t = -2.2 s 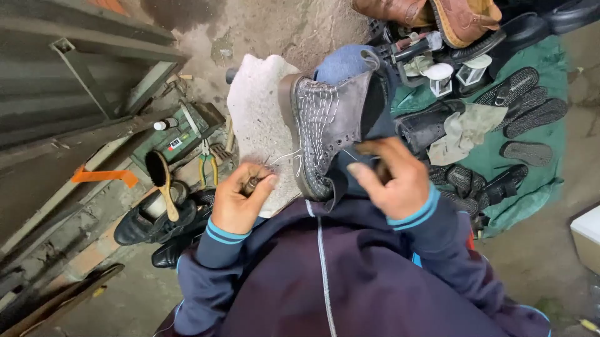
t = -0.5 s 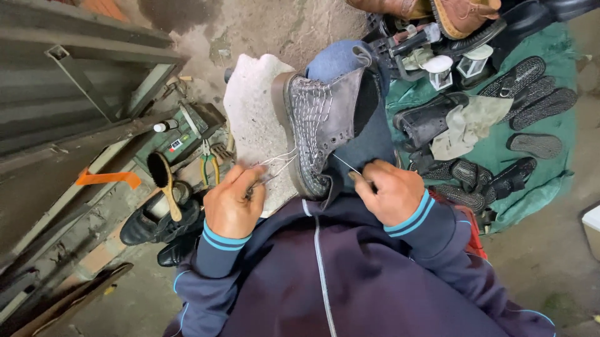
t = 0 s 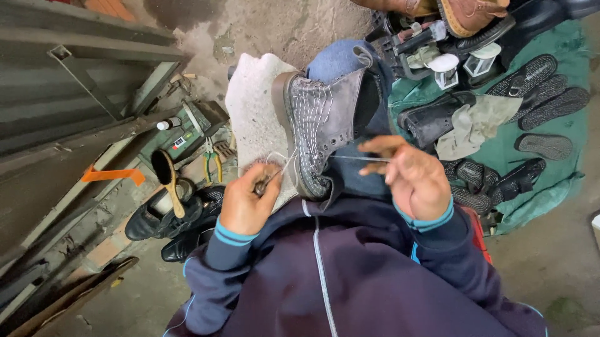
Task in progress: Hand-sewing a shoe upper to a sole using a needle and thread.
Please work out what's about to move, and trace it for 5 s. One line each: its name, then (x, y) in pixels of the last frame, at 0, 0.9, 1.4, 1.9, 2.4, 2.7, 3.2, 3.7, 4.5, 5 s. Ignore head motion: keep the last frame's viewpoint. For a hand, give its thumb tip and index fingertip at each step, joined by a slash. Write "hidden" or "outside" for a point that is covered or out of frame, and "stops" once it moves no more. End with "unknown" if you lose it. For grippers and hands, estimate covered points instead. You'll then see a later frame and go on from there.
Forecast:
stitching awl needle: (264, 182) (274, 170) (280, 173) (284, 172) (305, 176) (317, 178) (271, 171) (255, 202) (283, 172) (294, 161)
white thread: (356, 158) (345, 149) (344, 169) (366, 157) (356, 171) (367, 159) (361, 161) (382, 150) stops
left hand: (277, 177)/(281, 174) (286, 166)/(281, 154) (295, 169)/(282, 175) (299, 169)/(284, 179) (297, 174)/(299, 184) (315, 169)/(305, 179) (284, 160)/(286, 166) (263, 203)/(264, 176) (268, 199)/(284, 179) (276, 186)/(292, 163)
right hand: (402, 156)/(388, 185) (349, 151)/(356, 141) (354, 172)/(358, 185) (421, 132)/(415, 148) (400, 156)/(393, 168) (413, 127)/(410, 140) (379, 146)/(377, 143) (302, 177)/(332, 170) (298, 164)/(336, 182) (301, 167)/(327, 179)

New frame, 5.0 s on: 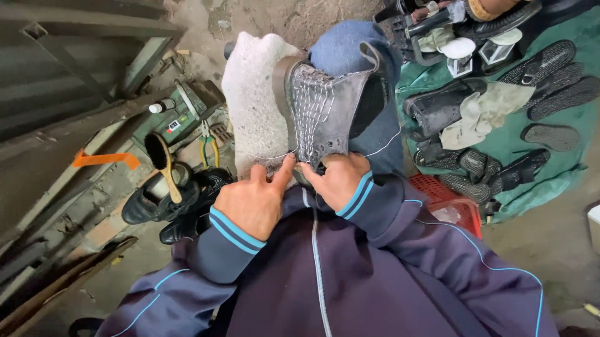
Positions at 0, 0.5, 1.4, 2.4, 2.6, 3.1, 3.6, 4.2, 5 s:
gray leather boot with white stitching: (326, 114) (327, 115) (330, 111) (324, 113) (326, 111) (314, 124) (314, 124) (321, 113) (329, 110)
stitching awl needle: (292, 156) (293, 155) (294, 153) (284, 158) (286, 154) (275, 163) (272, 160) (276, 156) (280, 154)
white thread: (384, 146) (384, 146) (384, 146) (384, 146) (384, 146) (371, 152) (337, 156) (334, 140) (292, 142)
left hand: (272, 183)/(290, 159) (277, 184)/(294, 157) (275, 180)/(293, 156) (269, 171)/(282, 162) (276, 172)/(290, 156) (270, 175)/(273, 165) (261, 169)/(262, 167) (273, 169)/(270, 170) (279, 161)/(274, 164)
right hand: (300, 161)/(327, 174) (304, 158)/(330, 173) (304, 157)/(333, 174) (300, 158)/(335, 178) (300, 158)/(331, 174) (422, 143)/(426, 154) (346, 168)/(346, 165) (329, 138)/(333, 142) (334, 131)/(341, 134)

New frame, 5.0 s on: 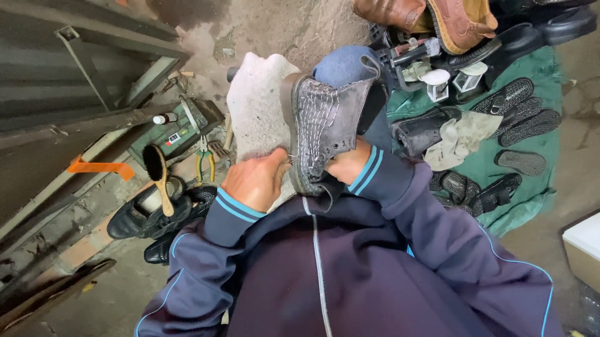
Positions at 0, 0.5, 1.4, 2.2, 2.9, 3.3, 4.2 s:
stitching awl needle: (288, 157) (284, 161) (276, 168) (266, 175) hidden hidden (253, 177)
white thread: (292, 155) (288, 157) (278, 162) (275, 161) (286, 160) (275, 158) (363, 151)
left hand: (287, 163)/(281, 167) (296, 165)/(288, 167) (292, 172)/(265, 177) (269, 181)/(255, 183) (290, 167)/(276, 162) (273, 169)/(239, 172) (270, 178)/(264, 183)
right hand: (334, 142)/(341, 146) (319, 147)/(332, 151) (325, 151)/(328, 150) (295, 175)/(331, 177) (297, 178)/(330, 177) (296, 177)/(329, 171) (397, 139)/(405, 134)

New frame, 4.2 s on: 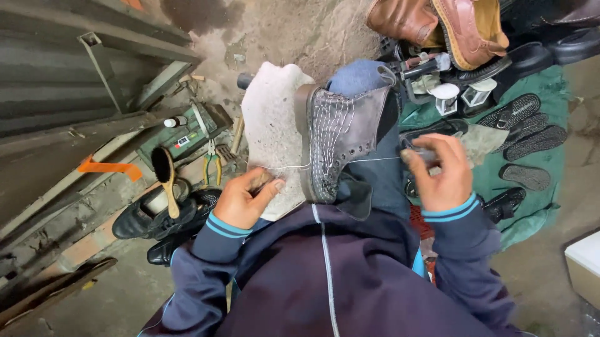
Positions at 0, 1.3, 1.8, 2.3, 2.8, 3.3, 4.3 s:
stitching awl needle: (261, 183) (295, 183) (274, 171) (239, 201) (237, 193) (259, 179) (285, 177)
white thread: (370, 160) (286, 168) (292, 162) (284, 177) (280, 173) (387, 158) (393, 153)
left hand: (277, 184)/(271, 188) (299, 194)/(285, 210) (289, 171)/(289, 163) (257, 196)/(259, 197) (248, 183)/(245, 192) (262, 181)/(261, 166) (296, 182)/(296, 193)
right hand: (405, 150)/(413, 145) (305, 181)/(338, 188) (340, 176)/(346, 164) (356, 179)/(362, 176) (350, 182)/(359, 182) (434, 159)/(432, 176) (465, 117)/(453, 133)

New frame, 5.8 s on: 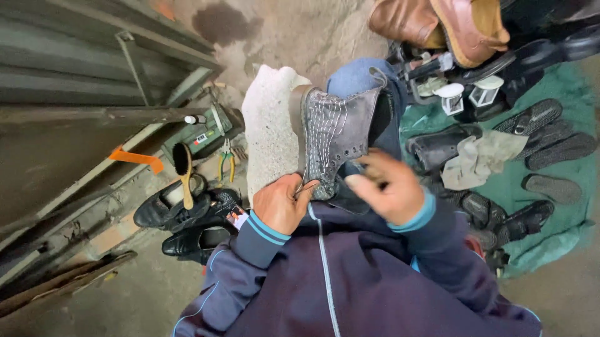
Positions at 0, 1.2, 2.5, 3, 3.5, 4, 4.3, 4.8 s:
gray leather boot with white stitching: (336, 133) (342, 149) (320, 133) (328, 130) stops
stitching awl needle: (300, 187) (232, 229) (260, 160) (260, 143) (289, 166) stops
left hand: (315, 184)/(294, 200) (245, 215)/(254, 219) (276, 162)/(268, 140) (262, 157)/(259, 144) (276, 186)/(285, 172) (275, 182)/(286, 169) (273, 184)/(285, 171) (272, 183)/(290, 170)
right hand: (347, 179)/(353, 160) (321, 208)/(320, 204) (281, 161)/(312, 167) (297, 166)/(319, 166) (305, 168)/(328, 173) (304, 169)/(328, 172) stops

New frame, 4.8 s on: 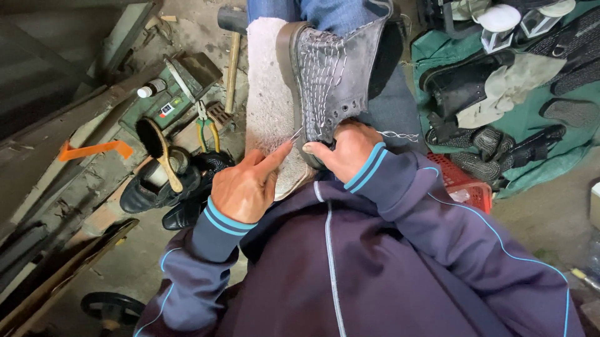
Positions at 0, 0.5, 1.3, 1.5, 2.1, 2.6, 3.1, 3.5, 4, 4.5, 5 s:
gray leather boot with white stitching: (334, 81) (329, 84) (329, 83) (331, 82) (337, 81) (324, 87) (324, 87) (323, 85) (329, 91) (325, 88) (321, 81)
white thread: (397, 136) (397, 136) (397, 136) (397, 136) (397, 136) (367, 109) (337, 128) hidden hidden hidden hidden
left hand: (272, 166)/(292, 147) (281, 169)/(295, 145) (277, 164)/(297, 141) (281, 166)/(300, 137) (283, 152)/(295, 130) (276, 146)/(280, 140) (286, 143)/(280, 142) (282, 145)/(277, 146) (278, 152)/(286, 140) (278, 146)/(285, 137) (285, 147)/(290, 132)
right hand: (305, 144)/(334, 140) (306, 137)/(331, 146) (307, 139)/(332, 145) (308, 141)/(332, 142) (309, 137)/(333, 138) (422, 101)/(418, 102) (363, 142)/(361, 138) (330, 105)/(337, 112) (322, 103)/(330, 107) (312, 102)/(321, 102) (307, 107)/(317, 103)

